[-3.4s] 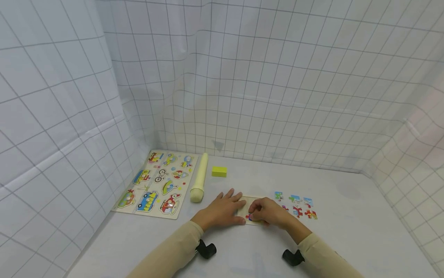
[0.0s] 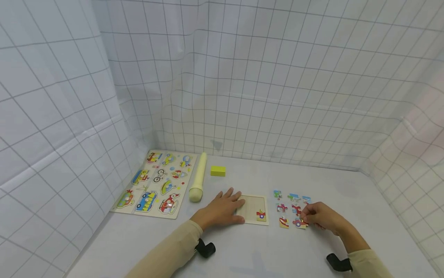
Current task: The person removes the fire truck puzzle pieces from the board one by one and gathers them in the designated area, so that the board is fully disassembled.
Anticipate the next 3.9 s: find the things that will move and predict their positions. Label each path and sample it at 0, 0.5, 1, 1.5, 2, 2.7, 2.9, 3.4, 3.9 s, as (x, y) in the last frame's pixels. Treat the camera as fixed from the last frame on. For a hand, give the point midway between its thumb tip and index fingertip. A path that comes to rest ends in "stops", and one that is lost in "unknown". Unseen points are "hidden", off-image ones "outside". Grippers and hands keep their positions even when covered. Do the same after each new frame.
red and yellow fire truck corner puzzle piece: (262, 216) (262, 216) (262, 216) (261, 216) (262, 216) (262, 216) (263, 215) (290, 215) (315, 220)
right hand: (294, 219) (292, 211) (263, 209) (253, 213) (254, 212) (255, 211) (257, 210) (282, 208) (307, 214)

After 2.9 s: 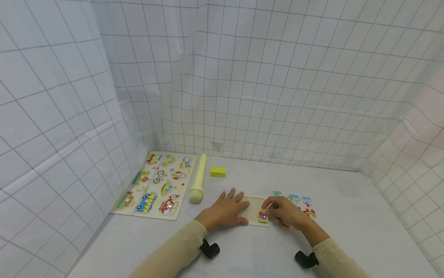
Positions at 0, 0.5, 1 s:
red and yellow fire truck corner puzzle piece: (263, 216) (290, 215) (315, 221)
right hand: (257, 211) (282, 209) (307, 215)

